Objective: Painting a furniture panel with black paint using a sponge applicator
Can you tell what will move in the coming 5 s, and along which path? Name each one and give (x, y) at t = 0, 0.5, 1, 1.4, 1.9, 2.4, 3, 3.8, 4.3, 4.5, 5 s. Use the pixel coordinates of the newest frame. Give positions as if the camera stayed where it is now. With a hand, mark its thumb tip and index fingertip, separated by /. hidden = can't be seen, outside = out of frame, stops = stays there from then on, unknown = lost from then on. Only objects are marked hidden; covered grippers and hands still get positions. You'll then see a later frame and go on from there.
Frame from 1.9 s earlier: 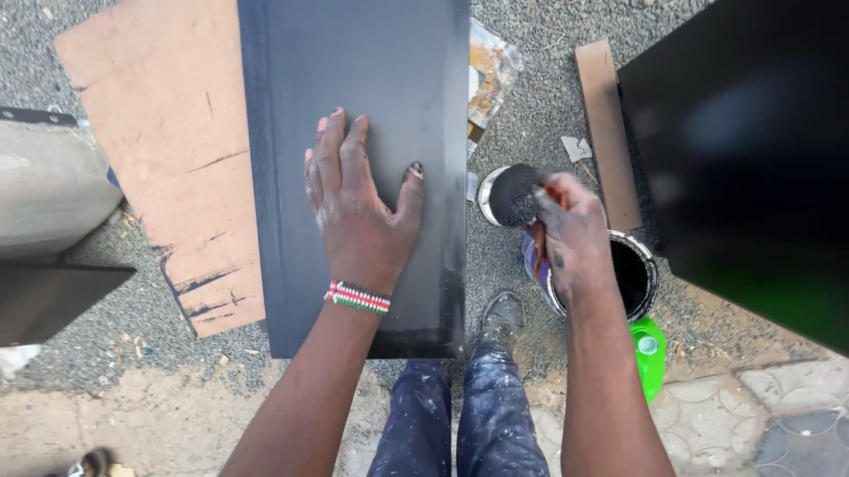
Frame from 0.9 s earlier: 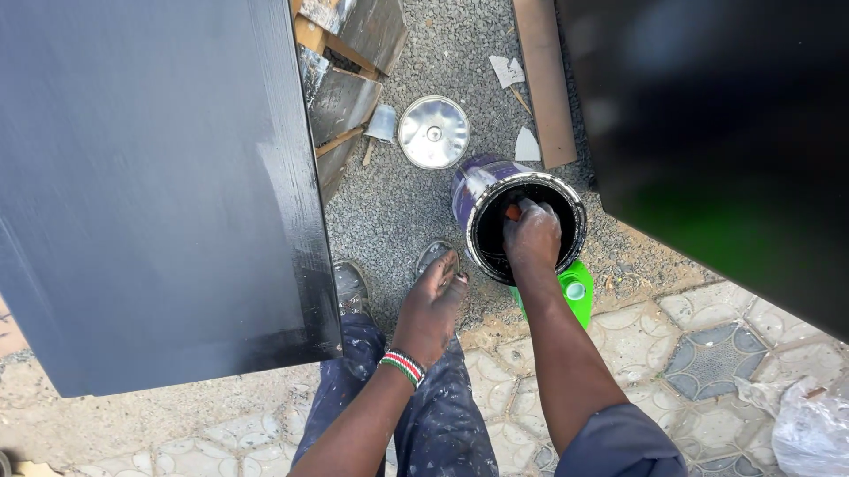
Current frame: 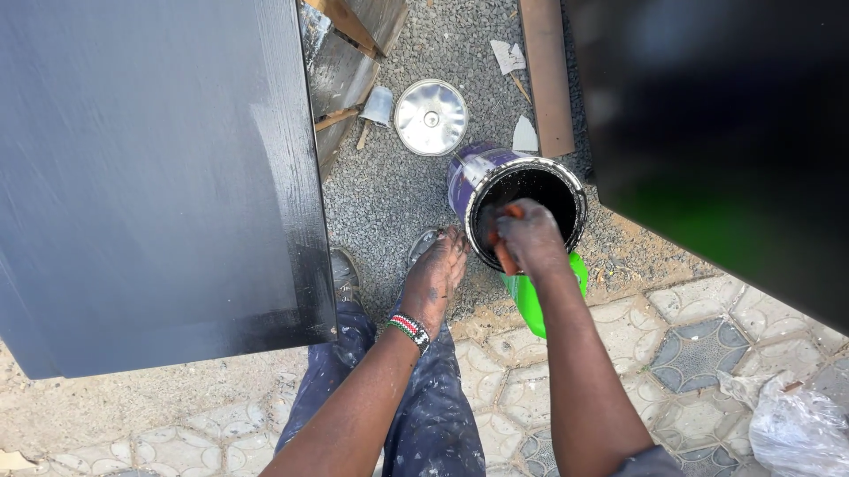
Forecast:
black sponge applicator with orange cloth: (494, 228) (491, 245) (369, 298) (347, 139) (370, 160) (376, 173) (338, 229) (330, 58) (337, 257) (342, 338) (357, 294)
left hand: (446, 234)/(455, 227) (446, 365)/(457, 340) (133, 134)/(7, 62) (175, 141)/(53, 76) (182, 148)/(60, 79) (190, 157)/(67, 81) (185, 206)/(80, 138) (188, 219)/(75, 143) (212, 193)/(89, 132) (213, 191)/(90, 130) (217, 190)/(85, 126)
right hand: (502, 229)/(497, 227) (506, 245)/(494, 223) (379, 293)/(384, 271) (338, 185)/(340, 150) (378, 172)/(376, 174) (361, 168)/(341, 148) (352, 232)/(330, 210) (365, 61)/(325, 12) (359, 252)/(322, 217) (356, 332)/(328, 304) (368, 280)/(370, 268)

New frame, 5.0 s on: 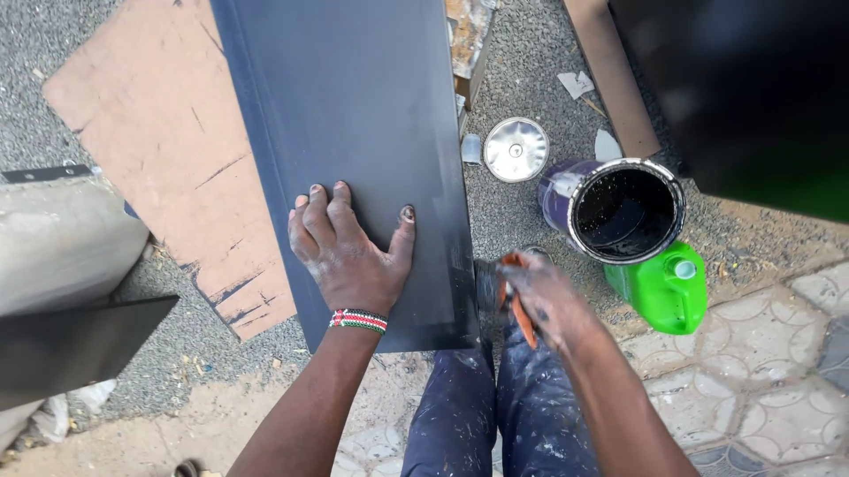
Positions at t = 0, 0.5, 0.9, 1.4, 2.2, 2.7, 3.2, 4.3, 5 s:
black sponge applicator with orange cloth: (494, 286) (445, 110) (486, 385) (469, 361) (403, 372) (322, 406) (505, 353) (375, 357) (330, 415)
left hand: (407, 213)/(342, 185) (409, 209)/(341, 188) (405, 209)/(338, 189) (405, 210)/(334, 186) (389, 211)/(324, 190) stops
right hand: (502, 272)/(499, 266) (471, 99)/(473, 97) (494, 382)/(492, 368) (474, 358)/(477, 355) (415, 367)/(418, 363) (316, 394)/(321, 375) (500, 376)/(506, 342) (383, 352)/(383, 336) (320, 403)/(323, 401)

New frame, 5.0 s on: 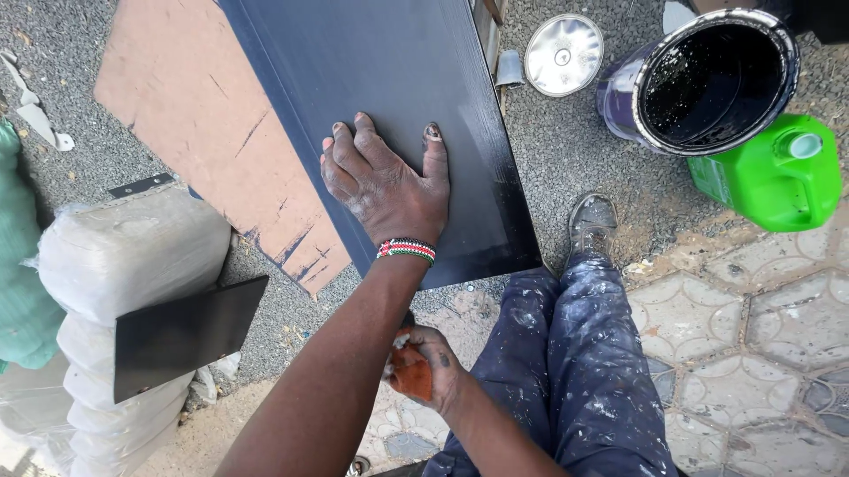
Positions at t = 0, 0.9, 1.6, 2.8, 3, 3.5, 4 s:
black sponge applicator with orange cloth: (409, 351) (350, 313) (481, 281) (635, 283) (672, 292) (711, 283) (739, 221)
long black furniture panel: (371, 64) (371, 64) (380, 19) (407, 42) (319, 118) (366, 139) (365, 116)
left hand: (429, 129)/(358, 118) (430, 126)/(355, 116) (374, 125)/(309, 142) (430, 181)/(412, 157) (441, 194)/(435, 195) (476, 117)/(492, 100) (598, 136)/(609, 121)
right hand: (397, 342)/(400, 339) (398, 325)/(402, 331) (486, 274)/(494, 270) (674, 294)/(707, 250) (713, 302)/(741, 264) (753, 287)/(794, 257) (768, 222)/(782, 189)

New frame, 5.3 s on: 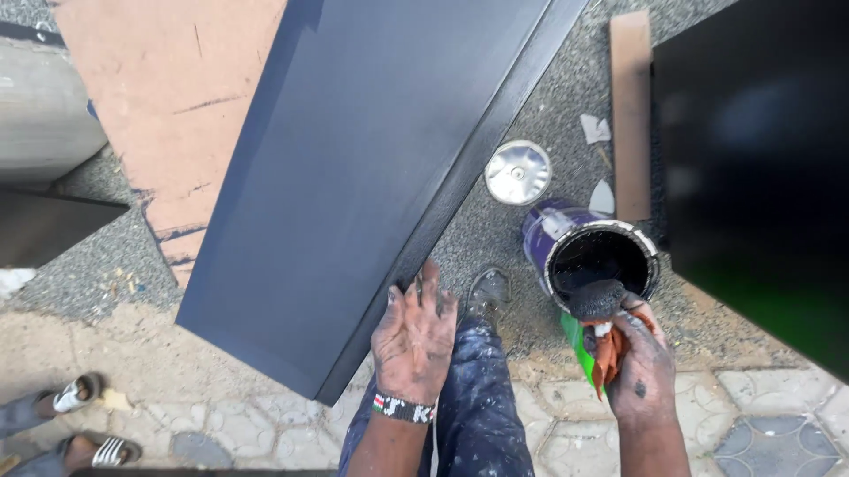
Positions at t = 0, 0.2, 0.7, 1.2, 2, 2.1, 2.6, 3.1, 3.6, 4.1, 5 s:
black sponge applicator with orange cloth: (598, 307) (530, 315) (501, 318) (590, 255) (583, 273) (573, 273) (571, 271) (584, 276) (593, 3) outside (515, 81)
long black furniture panel: (371, 143) (375, 144) (367, 168) (352, 131) stops
left hand: (395, 293)/(408, 287) (385, 322)/(385, 317) (387, 374)/(376, 360) (499, 331)/(513, 308) (527, 286)/(527, 277) (528, 281)/(531, 275) (522, 280)/(534, 276) (515, 313)/(524, 306) (367, 94)/(359, 169) (371, 92)/(343, 178) (373, 97)/(343, 176)
right hand: (609, 313)/(610, 294) (543, 321)/(543, 302) (514, 320)/(522, 304) (590, 265)/(592, 257) (592, 272)/(593, 260) (580, 276)/(580, 259) (577, 275)/(579, 271) (601, 276)/(592, 256) (588, 25)/outside (596, 2)/outside (533, 66)/(543, 68)

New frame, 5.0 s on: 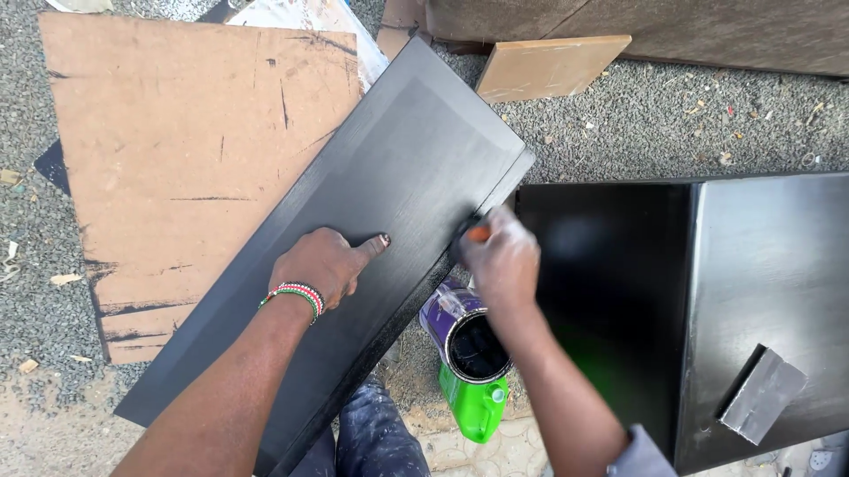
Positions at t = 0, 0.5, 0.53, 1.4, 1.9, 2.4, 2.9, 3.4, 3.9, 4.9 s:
black sponge applicator with orange cloth: (468, 237) (555, 152) (531, 166) (499, 189) (438, 265) (559, 126) (335, 375) (411, 450) (491, 364) (467, 344)
left hand: (384, 240)/(353, 293) (384, 228)/(346, 292) (384, 228)/(347, 292) (381, 238)/(348, 285) (383, 239)/(351, 286) (384, 239)/(346, 288) (387, 245)/(344, 287) (377, 279)/(336, 318) (427, 425)/(433, 422) (453, 397)/(438, 379)
right hand: (481, 233)/(486, 234) (562, 160)/(574, 138) (552, 176)/(551, 164) (507, 192)/(511, 197) (438, 277)/(443, 263) (552, 137)/(554, 142) (337, 392)/(342, 380) (415, 450)/(433, 444) (498, 364)/(502, 359) (475, 334)/(475, 334)

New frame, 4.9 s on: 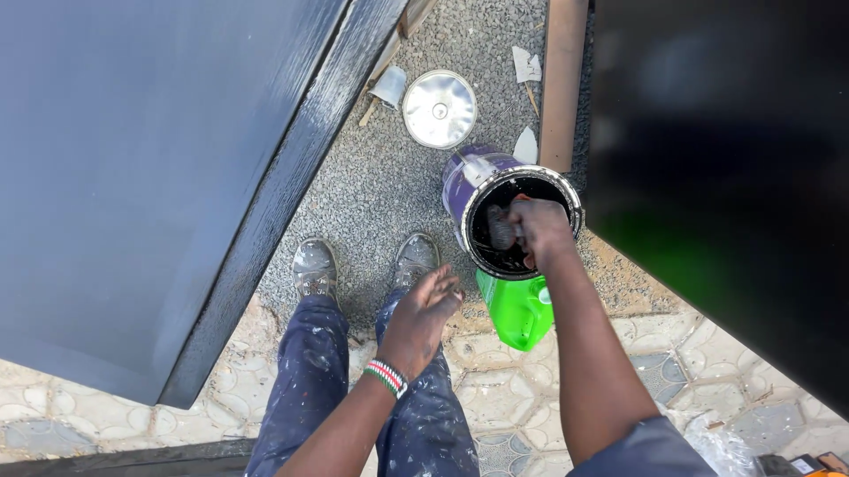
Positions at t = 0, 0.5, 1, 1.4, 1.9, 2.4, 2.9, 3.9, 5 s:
black sponge applicator with orange cloth: (503, 227) (500, 242) (345, 326) (177, 391) (182, 384) (184, 387) (157, 446) (179, 359) outside
left hand: (464, 295)/(449, 270) (467, 281)/(468, 249) (77, 171)/(25, 264) (88, 135)/(18, 215) (60, 134)/(25, 187) (133, 111)/(124, 118) (112, 123)/(49, 177) (81, 108)/(40, 116) outside/(46, 105)
right hand: (514, 213)/(515, 213) (507, 226)/(506, 230) (348, 329)/(365, 291) (204, 424)/(170, 395) (197, 388)/(191, 389) (212, 411)/(187, 382) (179, 470)/(136, 431) (199, 381)/(157, 344) outside

